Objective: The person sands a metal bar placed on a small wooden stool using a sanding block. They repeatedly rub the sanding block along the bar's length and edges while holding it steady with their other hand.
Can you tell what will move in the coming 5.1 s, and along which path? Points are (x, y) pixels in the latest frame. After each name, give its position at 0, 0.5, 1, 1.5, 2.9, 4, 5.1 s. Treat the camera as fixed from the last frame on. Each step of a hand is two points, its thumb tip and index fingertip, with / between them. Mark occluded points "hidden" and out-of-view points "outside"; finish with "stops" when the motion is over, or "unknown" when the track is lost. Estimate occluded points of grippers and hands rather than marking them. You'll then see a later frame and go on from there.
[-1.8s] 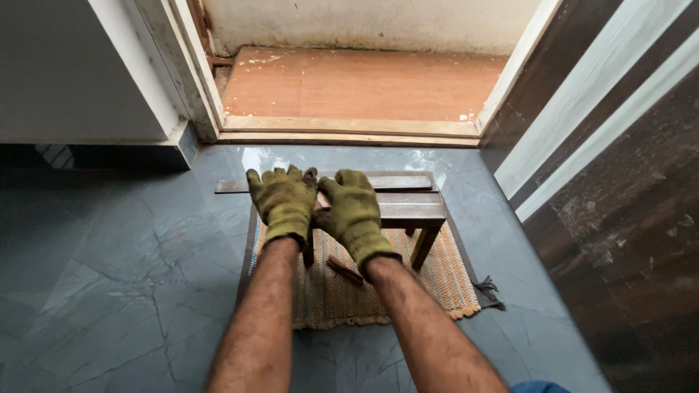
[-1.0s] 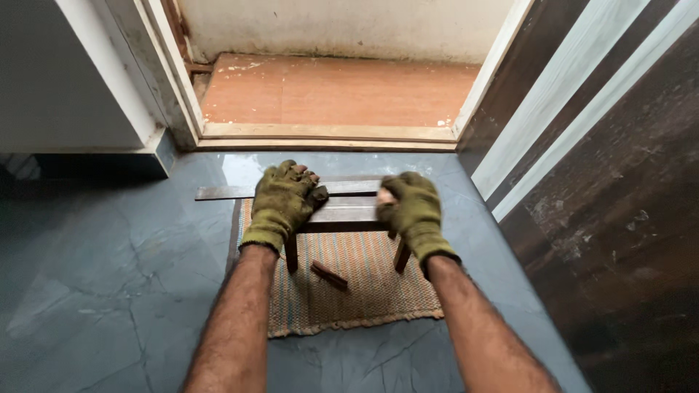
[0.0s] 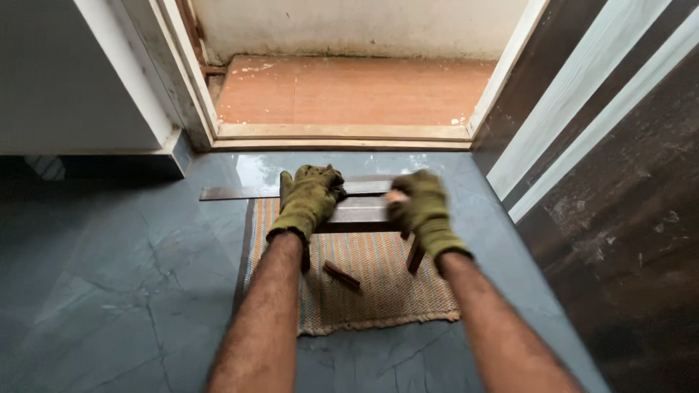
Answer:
flat metal bar: (300, 190) (286, 187) (286, 188) stops
round reddish-brown sanding pad: (398, 196) (398, 198) (397, 196) (390, 192) (370, 209) (365, 203) (377, 202)
left hand: (346, 193)/(341, 181) (369, 189)/(342, 169) (368, 189)/(341, 176) (366, 189)/(340, 176) (348, 179)/(340, 175) stops
right hand: (394, 201)/(393, 186) (399, 198)/(399, 181) (392, 196)/(391, 186) (388, 194)/(382, 185) (383, 204)/(377, 193) (367, 203)/(364, 193) (369, 201)/(370, 189)

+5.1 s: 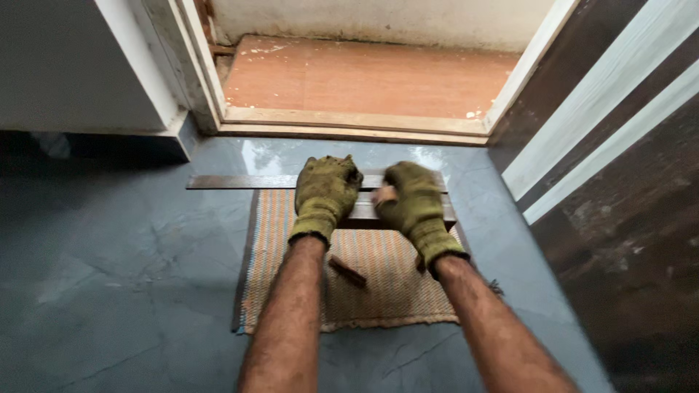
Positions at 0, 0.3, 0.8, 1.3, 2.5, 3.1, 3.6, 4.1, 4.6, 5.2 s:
round reddish-brown sanding pad: (386, 194) (397, 184) (428, 167) (430, 166) (388, 187) (388, 185) (390, 183) (385, 187) (399, 179) (387, 189)
left hand: (356, 173)/(347, 173) (357, 173)/(349, 172) (380, 191)/(358, 179) (377, 188)/(355, 173) (368, 184)/(356, 175) stops
right hand: (378, 194)/(379, 180) (392, 193)/(397, 172) (429, 166)/(429, 150) (426, 156)/(439, 145) (377, 191)/(387, 166) (387, 187)/(389, 171) (385, 192)/(391, 168) (391, 190)/(390, 175) (385, 179)/(393, 170) (380, 194)/(386, 182)

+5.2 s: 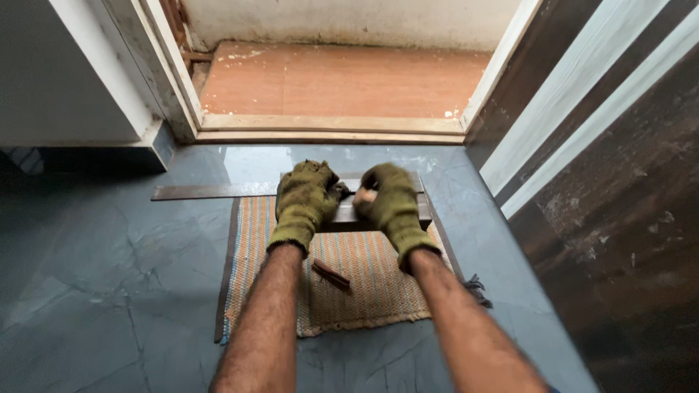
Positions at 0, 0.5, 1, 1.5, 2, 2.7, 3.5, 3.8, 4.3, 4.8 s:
round reddish-brown sanding pad: (367, 195) (378, 190) (367, 197) (352, 206) (361, 195) (379, 191) (361, 195) (349, 207) (360, 194) (370, 187)
right hand: (360, 200)/(366, 188) (380, 195)/(380, 187) (369, 194)/(372, 183) (354, 195)/(357, 182) (365, 193)/(364, 182) (371, 191)/(375, 180) (351, 197)/(358, 187) (356, 197)/(365, 176) (365, 192)/(360, 179) (368, 195)/(370, 174)

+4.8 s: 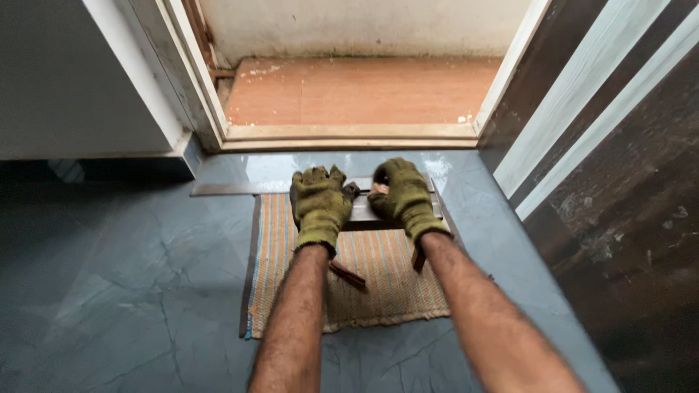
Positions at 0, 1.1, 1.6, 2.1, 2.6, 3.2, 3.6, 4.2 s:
round reddish-brown sanding pad: (380, 190) (387, 192) (374, 195) (363, 206) (373, 201) (359, 202) (390, 187) (372, 206)
left hand: (352, 193)/(335, 186) (353, 192)/(342, 186) (351, 189)/(344, 188) (349, 188)/(345, 182) (350, 194)/(346, 191) (362, 204)/(344, 187) (341, 187)/(347, 184) (349, 194)/(344, 188)
right hand: (378, 197)/(379, 178) (389, 198)/(385, 186) (367, 202)/(370, 182) (373, 201)/(370, 190) (383, 193)/(376, 180) (368, 193)/(362, 179) (389, 197)/(383, 188) (383, 194)/(377, 184)

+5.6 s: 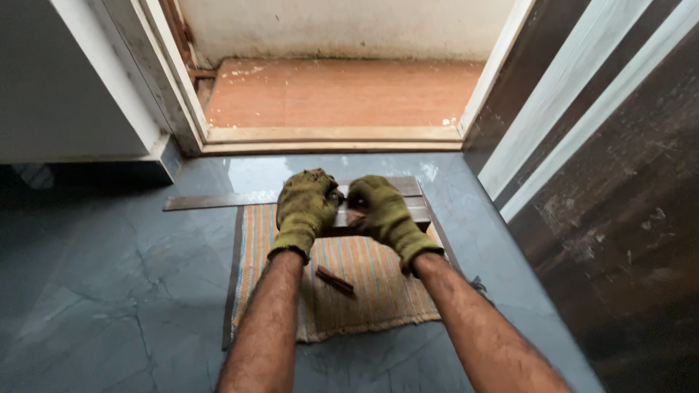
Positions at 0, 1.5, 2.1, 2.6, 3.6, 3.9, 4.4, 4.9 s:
round reddish-brown sanding pad: (355, 215) (378, 192) (361, 215) (385, 195) (369, 195) (356, 205) (363, 199) (366, 206)
left hand: (337, 191)/(331, 189) (338, 194)/(328, 190) (338, 195)/(324, 187) (332, 192)/(320, 176) (341, 197)/(341, 188) stops
right hand: (362, 207)/(368, 190) (368, 205)/(368, 193) (372, 204)/(370, 197) (384, 200)/(389, 182) (370, 198)/(365, 192) (358, 197)/(360, 193) (367, 202)/(360, 183) (368, 198)/(369, 188)

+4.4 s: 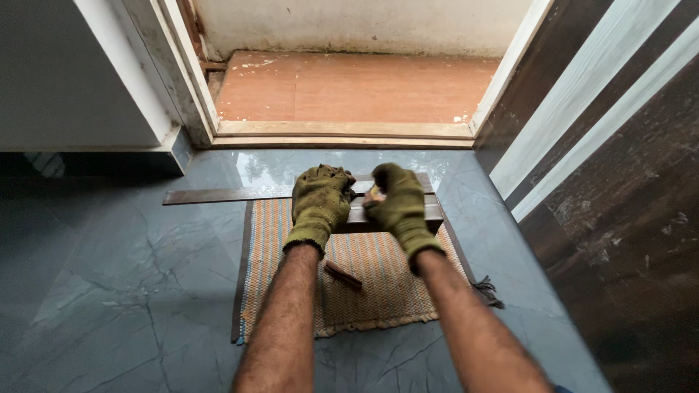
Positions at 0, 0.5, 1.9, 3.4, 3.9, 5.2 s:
round reddish-brown sanding pad: (375, 195) (377, 203) (403, 193) (363, 199) (365, 194) (376, 199)
left hand: (350, 194)/(351, 183) (350, 193)/(351, 186) (351, 194)/(353, 184) (342, 194)/(338, 186) (337, 192)/(341, 182) (334, 193)/(340, 182)
right hand: (378, 198)/(372, 179) (379, 194)/(380, 184) (399, 192)/(401, 183) (363, 197)/(364, 188) (364, 196)/(363, 192) (372, 190)/(372, 187)

